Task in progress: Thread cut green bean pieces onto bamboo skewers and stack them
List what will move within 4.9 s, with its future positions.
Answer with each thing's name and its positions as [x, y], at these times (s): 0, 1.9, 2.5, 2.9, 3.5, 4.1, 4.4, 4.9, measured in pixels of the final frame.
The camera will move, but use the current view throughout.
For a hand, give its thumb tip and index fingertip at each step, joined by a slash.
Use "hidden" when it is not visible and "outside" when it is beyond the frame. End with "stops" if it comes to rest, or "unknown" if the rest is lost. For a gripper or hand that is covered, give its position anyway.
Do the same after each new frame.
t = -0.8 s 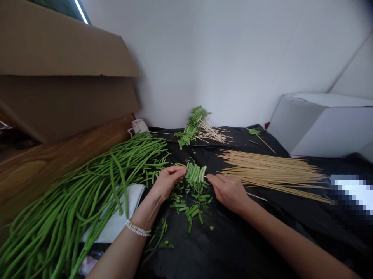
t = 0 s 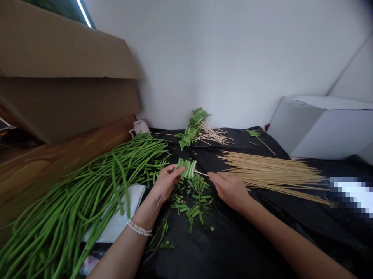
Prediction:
bamboo skewer loaded with green bean pieces: [197, 172] hidden [256, 135] [261, 138] stops
left hand: [187, 169]/[184, 169] [224, 236]/[224, 218] [221, 231]/[222, 216] [220, 222]/[221, 210] [191, 173]/[192, 175] [183, 168]/[183, 170] stops

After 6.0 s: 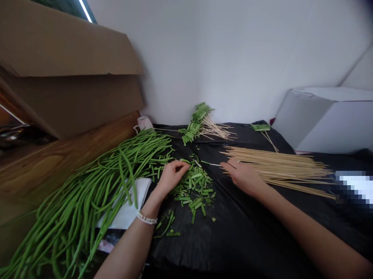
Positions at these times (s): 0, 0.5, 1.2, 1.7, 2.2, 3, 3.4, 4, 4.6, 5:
bamboo skewer: [224, 167] [226, 172] [223, 173] [223, 173] [223, 173] [223, 174] [222, 176] [221, 176] [221, 179] [219, 180]
cut green bean piece: hidden [195, 172] [195, 163] [197, 163] [197, 163] [197, 164] [197, 166] [196, 166] [198, 169] [206, 175]
left hand: [190, 167]/[191, 169] [197, 174]/[198, 173] [194, 167]/[195, 162] [197, 169]/[196, 164] [195, 168]/[195, 164] [195, 169]/[194, 165] [196, 170]/[194, 166] [198, 170]/[196, 167] [199, 172]/[197, 170] [206, 178]/[206, 176]
right hand: [234, 171]/[221, 165] [226, 174]/[216, 168] [223, 175]/[214, 168] [222, 175]/[214, 169] [222, 175]/[214, 169] [222, 176]/[214, 170] [221, 179]/[213, 172] [220, 179]/[212, 172] [218, 181]/[211, 175] [216, 180]/[210, 177]

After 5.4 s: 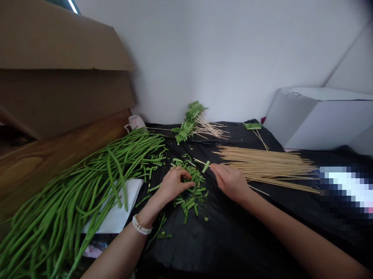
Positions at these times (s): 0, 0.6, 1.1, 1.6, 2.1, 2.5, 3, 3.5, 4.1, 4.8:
bamboo skewer: [217, 170] [212, 172] [211, 172] [211, 173] [211, 176] [211, 177] [212, 172] stops
cut green bean piece: [206, 166] [201, 170] [201, 170] [200, 171] [199, 173] [198, 175] [202, 168] [202, 168] [200, 172] [200, 172]
cut green bean piece: hidden [185, 161] [186, 161] [187, 162] [188, 166] [194, 174] [199, 165] [199, 166] [197, 169] [197, 169]
cut green bean piece: hidden hidden hidden hidden hidden hidden hidden [185, 175] [184, 165] [185, 165]
left hand: [194, 183]/[191, 180] [185, 167]/[185, 162] [187, 168]/[187, 162] [187, 166]/[188, 163] [189, 170]/[189, 168] [195, 175]/[194, 174] [186, 168]/[182, 177] [188, 177]/[186, 177] [185, 167]/[187, 164] [186, 168]/[186, 166]
right hand: [213, 170]/[210, 168] [212, 174]/[205, 168] [213, 175]/[205, 169] [212, 176]/[204, 169] [211, 177]/[205, 173] [209, 179]/[203, 177] [212, 174]/[207, 171] [212, 174]/[208, 171] [210, 177]/[206, 173] [211, 177]/[206, 173]

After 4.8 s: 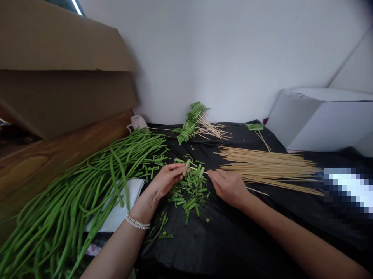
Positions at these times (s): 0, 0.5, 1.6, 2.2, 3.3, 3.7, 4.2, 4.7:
cut green bean piece: [202, 172] [200, 173] [199, 165] [200, 165] [198, 167] [196, 169] [198, 165] [199, 166]
cut green bean piece: [187, 165] [191, 167] [195, 161] [195, 161] [193, 164] hidden hidden hidden
cut green bean piece: hidden hidden hidden [182, 164] [185, 159] [186, 161] [191, 161] [191, 162]
left hand: [187, 168]/[188, 166] [190, 169]/[190, 167] [186, 171]/[187, 169] [182, 167]/[183, 166] [184, 164]/[184, 162] [186, 167]/[185, 164] [177, 160]/[180, 159] [172, 170]/[176, 167]

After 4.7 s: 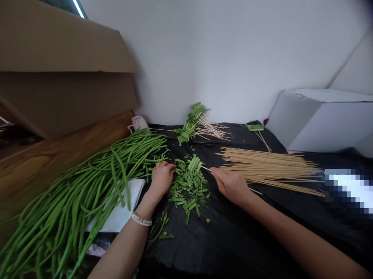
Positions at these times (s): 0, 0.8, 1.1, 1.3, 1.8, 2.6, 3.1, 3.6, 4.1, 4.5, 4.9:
left hand: [173, 170]/[177, 168] [183, 163]/[183, 161] [184, 164]/[184, 162] [184, 164]/[185, 162] [184, 165]/[185, 163] [187, 166]/[187, 166] [178, 168]/[185, 164] [180, 168]/[181, 168] [183, 166]/[183, 161] stops
right hand: [215, 174]/[210, 171] [214, 175]/[209, 172] [214, 176]/[208, 174] [214, 176]/[208, 174] [213, 177]/[208, 175] [211, 179]/[206, 178] [214, 173]/[210, 172] [214, 174]/[210, 172] [213, 176]/[208, 175] stops

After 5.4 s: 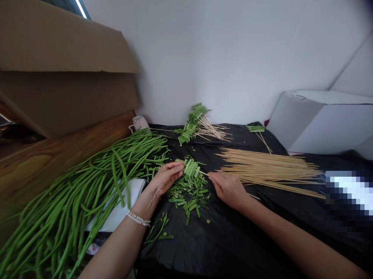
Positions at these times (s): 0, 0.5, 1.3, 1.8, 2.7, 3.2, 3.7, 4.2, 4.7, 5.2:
left hand: [184, 167]/[183, 163] [185, 169]/[183, 165] [193, 174]/[192, 172] [190, 166]/[194, 166] [189, 164]/[197, 168] [189, 163]/[197, 165] [178, 166]/[183, 160] [179, 167]/[180, 166] [184, 164]/[185, 162] [183, 164]/[182, 160]

